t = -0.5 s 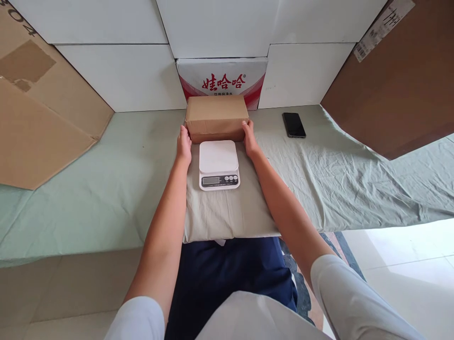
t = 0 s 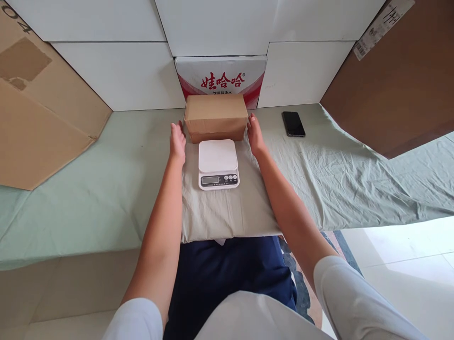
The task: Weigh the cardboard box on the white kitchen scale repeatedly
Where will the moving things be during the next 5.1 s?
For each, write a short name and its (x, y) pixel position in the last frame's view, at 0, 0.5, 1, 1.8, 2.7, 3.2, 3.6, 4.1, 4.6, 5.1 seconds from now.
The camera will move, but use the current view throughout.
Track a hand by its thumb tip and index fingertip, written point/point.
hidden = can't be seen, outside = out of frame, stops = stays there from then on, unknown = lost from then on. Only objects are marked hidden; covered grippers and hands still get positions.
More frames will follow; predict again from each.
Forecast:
small brown cardboard box: (216, 117) (214, 114) (215, 117) (217, 138) stops
left hand: (168, 121)/(182, 117) (173, 116)/(189, 115) (161, 145)/(186, 131) (169, 163)/(189, 147) (153, 168)/(166, 145) (165, 167)/(170, 144) (166, 166)/(172, 144) (169, 159)/(181, 151) (174, 158)/(184, 159) (171, 158)/(179, 160)
right hand: (252, 116)/(246, 110) (242, 115)/(234, 105) (251, 138)/(255, 108) (250, 154)/(251, 129) (269, 148)/(267, 129) (263, 151)/(260, 133) (264, 151)/(259, 134) (263, 151)/(255, 134) (261, 151)/(252, 135) (260, 151)/(251, 135)

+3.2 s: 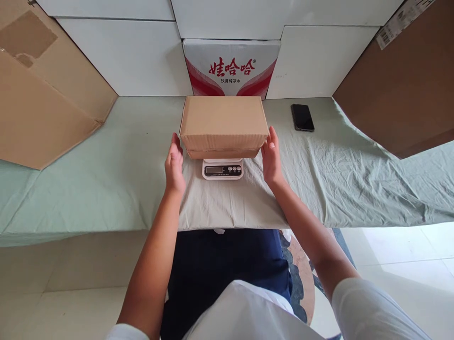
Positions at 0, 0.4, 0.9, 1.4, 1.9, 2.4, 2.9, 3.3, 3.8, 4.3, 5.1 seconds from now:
small brown cardboard box: (224, 127) (224, 127) (224, 127) (224, 127) (224, 127) (225, 127) (223, 92) (221, 103) stops
left hand: (170, 153)/(176, 131) (171, 153)/(177, 132) (175, 146)/(186, 139) (179, 146)/(189, 148) (176, 145)/(184, 148) (179, 144)/(191, 132) (183, 106)/(191, 94) (184, 110)/(195, 108) (188, 108)/(198, 109) (185, 106)/(195, 104) (189, 109)/(196, 110)
right hand: (270, 143)/(268, 125) (271, 143)/(266, 126) (270, 142)/(263, 125) (268, 142)/(259, 126) (267, 142)/(259, 126) (261, 143)/(255, 125) (258, 102)/(254, 93) (247, 107)/(248, 100) (247, 112)/(248, 99) (247, 112)/(251, 100) (256, 106)/(254, 100)

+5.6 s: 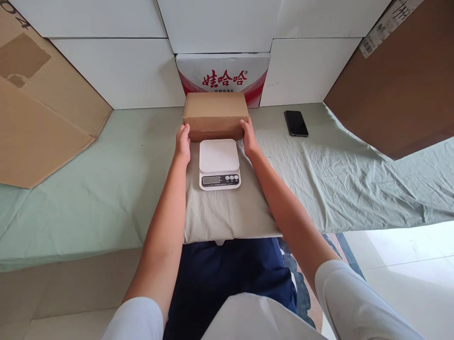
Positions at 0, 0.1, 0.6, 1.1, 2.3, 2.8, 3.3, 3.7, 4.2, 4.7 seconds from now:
small brown cardboard box: (216, 115) (215, 113) (214, 111) (217, 134) (218, 136) (218, 136) (218, 136) (218, 136) (214, 134) (211, 95)
left hand: (188, 121)/(192, 125) (187, 120)/(191, 123) (152, 141)/(182, 128) (151, 161)/(188, 144) (143, 163)/(162, 139) (147, 162)/(169, 139) (147, 163)/(177, 139) (152, 164)/(184, 142) (157, 161)/(183, 142) (155, 107)/(178, 102)
right hand: (240, 119)/(237, 107) (242, 115)/(237, 104) (253, 123)/(252, 99) (250, 152)/(251, 125) (264, 149)/(267, 126) (260, 150)/(261, 129) (258, 149)/(253, 130) (257, 150)/(250, 130) (251, 149)/(247, 126) (249, 104)/(247, 80)

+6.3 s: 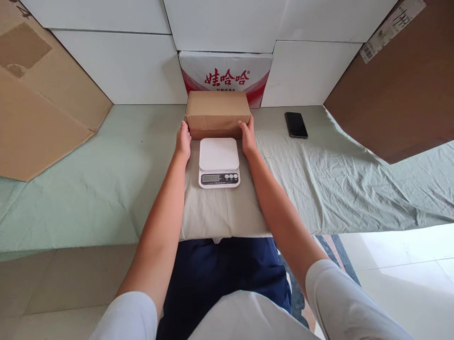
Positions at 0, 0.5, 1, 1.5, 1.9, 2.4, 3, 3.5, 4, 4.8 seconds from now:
small brown cardboard box: (218, 114) (218, 115) (217, 111) (215, 109) (217, 131) stops
left hand: (180, 116)/(196, 116) (178, 115)/(191, 114) (180, 118)/(194, 117) (160, 134)/(184, 123) (168, 160)/(187, 142) (167, 156)/(186, 143) (165, 156)/(186, 143) (166, 156)/(186, 141) (164, 157)/(181, 139) (154, 154)/(170, 136)
right hand: (239, 121)/(242, 109) (248, 115)/(243, 110) (241, 116)/(239, 109) (246, 130)/(245, 108) (246, 153)/(247, 129) (245, 154)/(245, 132) (245, 156)/(247, 131) (245, 155)/(246, 133) (248, 152)/(253, 129) (263, 146)/(264, 128)

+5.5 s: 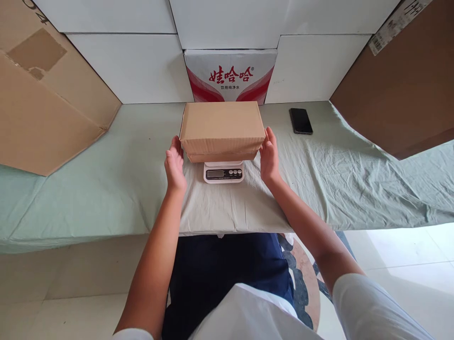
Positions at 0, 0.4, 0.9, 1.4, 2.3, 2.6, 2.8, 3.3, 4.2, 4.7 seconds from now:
small brown cardboard box: (223, 131) (223, 131) (223, 131) (223, 131) (223, 131) (222, 131) (222, 131) (225, 123) (223, 110) (221, 110)
left hand: (163, 149)/(179, 134) (162, 149)/(177, 133) (161, 150)/(177, 133) (162, 149)/(178, 133) (165, 149)/(182, 134) (169, 150)/(187, 135) (171, 150)/(190, 137) (175, 143)/(195, 130) (181, 108)/(200, 107) (177, 111)/(194, 110)
right hand: (267, 141)/(265, 125) (267, 141)/(264, 126) (267, 141)/(264, 126) (267, 141)/(263, 126) (267, 141)/(263, 128) (261, 144)/(257, 125) (260, 146)/(257, 124) (261, 139)/(255, 117) (248, 115)/(249, 104) (245, 117)/(245, 105)

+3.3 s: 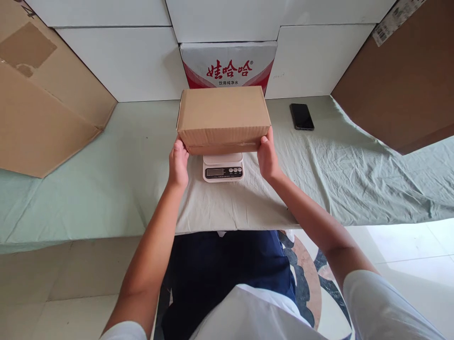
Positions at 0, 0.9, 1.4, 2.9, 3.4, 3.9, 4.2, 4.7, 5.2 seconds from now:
small brown cardboard box: (224, 120) (221, 106) (219, 106) (217, 96) (220, 124) (221, 129) stops
left hand: (172, 141)/(193, 127) (178, 105)/(197, 104) (174, 108)/(192, 107) unknown
right hand: (261, 136)/(255, 113) (247, 111)/(248, 100) (244, 113)/(244, 101) (245, 107)/(245, 90) (250, 146)/(254, 118) (250, 147)/(253, 121) (250, 147)/(254, 122) (250, 148)/(253, 124) (271, 135)/(270, 121)

